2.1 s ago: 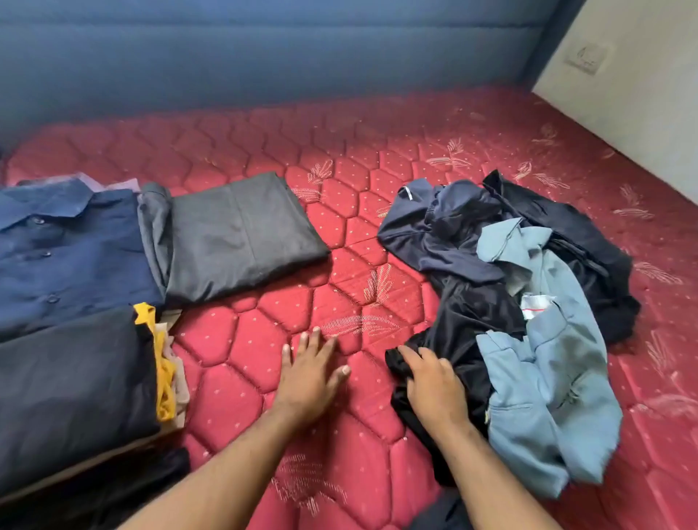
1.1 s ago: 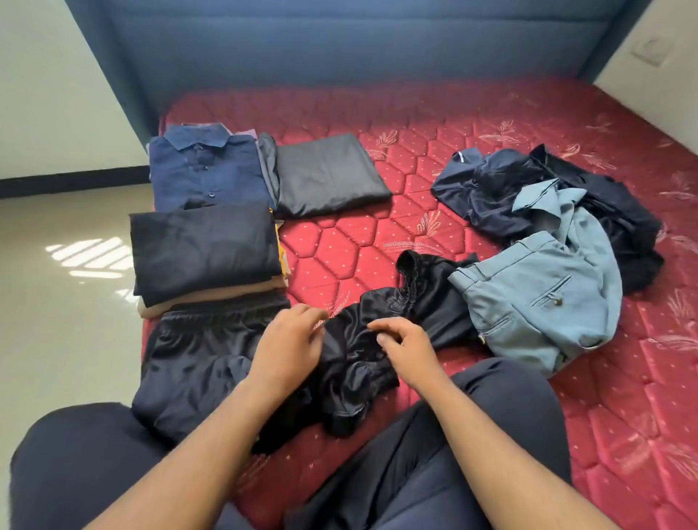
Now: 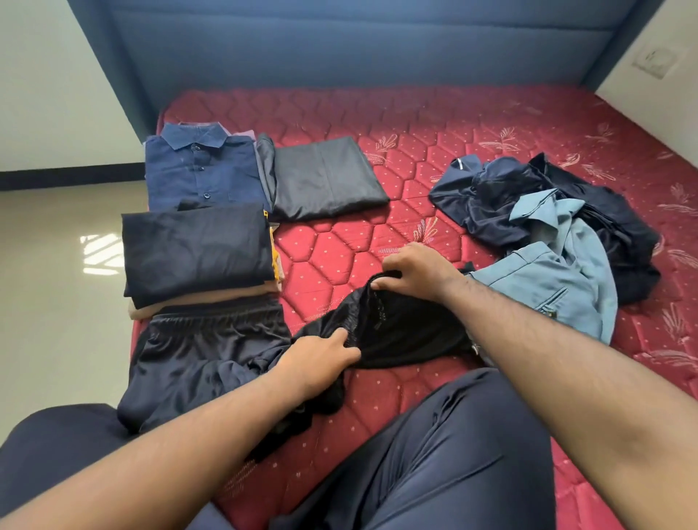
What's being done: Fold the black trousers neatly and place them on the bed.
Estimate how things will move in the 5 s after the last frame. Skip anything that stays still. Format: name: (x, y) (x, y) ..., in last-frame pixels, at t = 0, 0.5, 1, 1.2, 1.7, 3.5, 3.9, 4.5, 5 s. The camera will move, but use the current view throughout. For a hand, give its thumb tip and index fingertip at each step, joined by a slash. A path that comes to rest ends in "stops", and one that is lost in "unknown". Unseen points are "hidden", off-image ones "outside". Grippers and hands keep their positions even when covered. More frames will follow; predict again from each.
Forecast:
black trousers: (365, 333) (327, 317) (317, 307) (324, 316) (335, 302) hidden hidden (323, 254) (307, 346)
left hand: (339, 353)/(353, 347) (249, 274)/(243, 270) (303, 277)/(291, 287) (328, 298)/(312, 274) (332, 266)/(327, 200) unknown
right hand: (374, 284)/(400, 278) (379, 267)/(373, 244) (345, 296)/(355, 262) (334, 308)/(339, 263) (359, 298)/(357, 270) unknown

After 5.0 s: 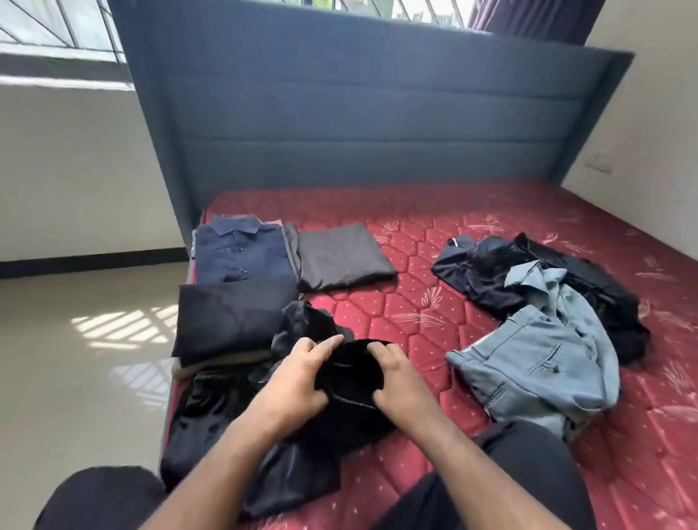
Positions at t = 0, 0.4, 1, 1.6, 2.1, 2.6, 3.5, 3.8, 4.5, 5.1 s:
black trousers: (340, 393) (323, 374) (325, 380) (329, 377) (350, 390) (326, 393) (414, 162) outside outside (368, 279)
left hand: (317, 392)/(340, 330) (321, 423)/(357, 392) (331, 432)/(360, 418) (331, 434)/(345, 416) (316, 332)/(337, 322) (310, 305)/(330, 299) unknown
right hand: (384, 393)/(362, 350) (380, 397)/(375, 389) (356, 438)/(357, 435) (419, 414)/(402, 392) (447, 340)/(427, 340) (359, 343)/(355, 335) unknown

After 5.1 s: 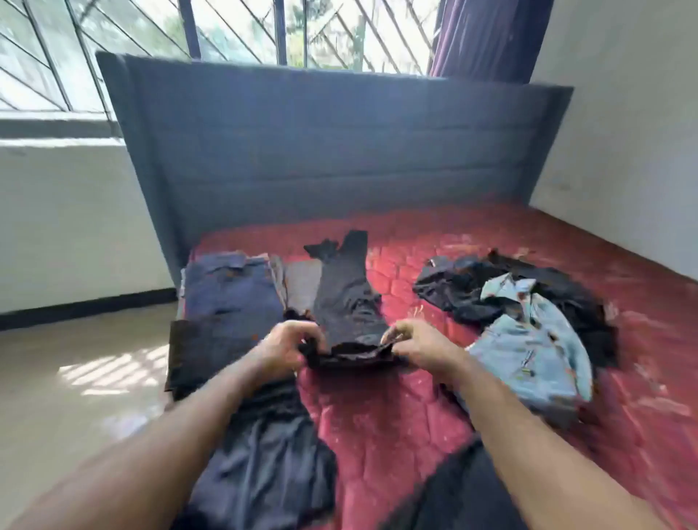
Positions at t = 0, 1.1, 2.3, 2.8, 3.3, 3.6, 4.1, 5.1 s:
black trousers: (347, 301) (348, 372) (371, 306) (381, 203) (371, 276) (370, 253) (371, 296) (370, 380)
left hand: (298, 361)/(327, 356) (335, 320)/(327, 330) (335, 142)/(349, 147) (343, 79)/(336, 86) (337, 128)/(331, 129) (337, 106)/(332, 107) (336, 315)/(344, 308) (335, 335)/(327, 335)
right hand: (396, 356)/(384, 351) (358, 327)/(362, 326) (417, 150)/(399, 163) (446, 87)/(472, 54) (442, 141)/(440, 123) (445, 113)/(425, 106) (431, 299)/(431, 304) (399, 330)/(405, 333)

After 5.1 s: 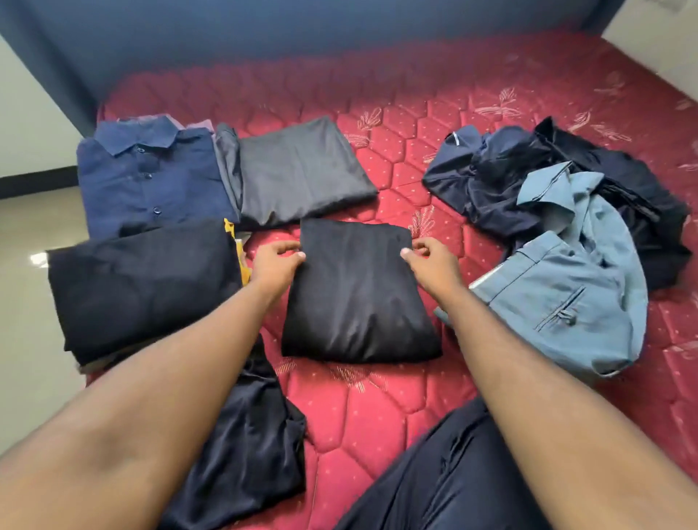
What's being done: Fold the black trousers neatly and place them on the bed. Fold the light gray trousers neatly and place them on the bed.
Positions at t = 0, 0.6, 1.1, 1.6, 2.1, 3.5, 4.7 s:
black trousers: (358, 293) (305, 340) (213, 418) (178, 399) stops
light gray trousers: (567, 290) (567, 290) (567, 290) (567, 290) (561, 292) (423, 344) (436, 362)
left hand: (309, 254)/(299, 250) (252, 377)/(254, 338) (125, 455)/(111, 423) (293, 373)/(290, 329) (458, 307)/(435, 310) (306, 390)/(288, 369) (325, 394)/(345, 352)
right hand: (400, 251)/(407, 251) (342, 341)/(336, 317) (236, 441)/(243, 387) (322, 384)/(328, 336) (497, 325)/(485, 311) (300, 490)/(298, 499) (343, 373)/(322, 316)

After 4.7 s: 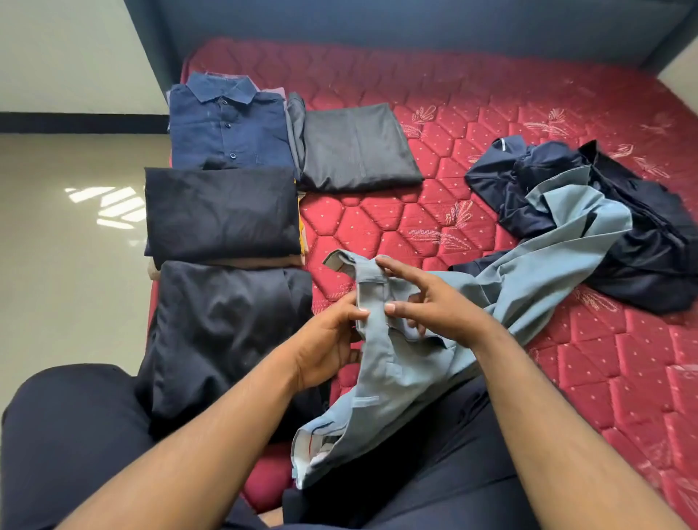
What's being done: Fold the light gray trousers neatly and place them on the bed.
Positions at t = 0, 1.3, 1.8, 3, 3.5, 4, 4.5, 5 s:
light gray trousers: (464, 322) (442, 419) (445, 401) hidden hidden hidden (442, 189) (385, 331)
left hand: (373, 320)/(391, 292) (364, 301)/(361, 273) (400, 237)/(402, 232) unknown
right hand: (386, 310)/(375, 260) (399, 323)/(386, 314) (417, 254)/(424, 249) unknown

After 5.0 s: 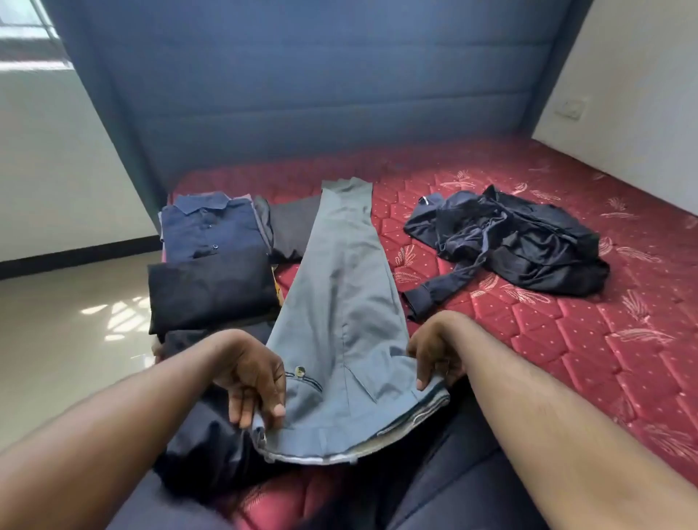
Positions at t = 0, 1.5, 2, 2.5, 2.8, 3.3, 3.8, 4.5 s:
light gray trousers: (344, 328) (355, 297) (352, 144) (378, 87) (380, 205) (376, 105) (369, 265) (371, 283)
left hand: (278, 416)/(276, 423) (317, 206)/(318, 211) unknown
right hand: (418, 389)/(425, 384) (402, 208)/(400, 219) outside outside outside outside (444, 314)/(435, 299) (425, 248)/(417, 233)

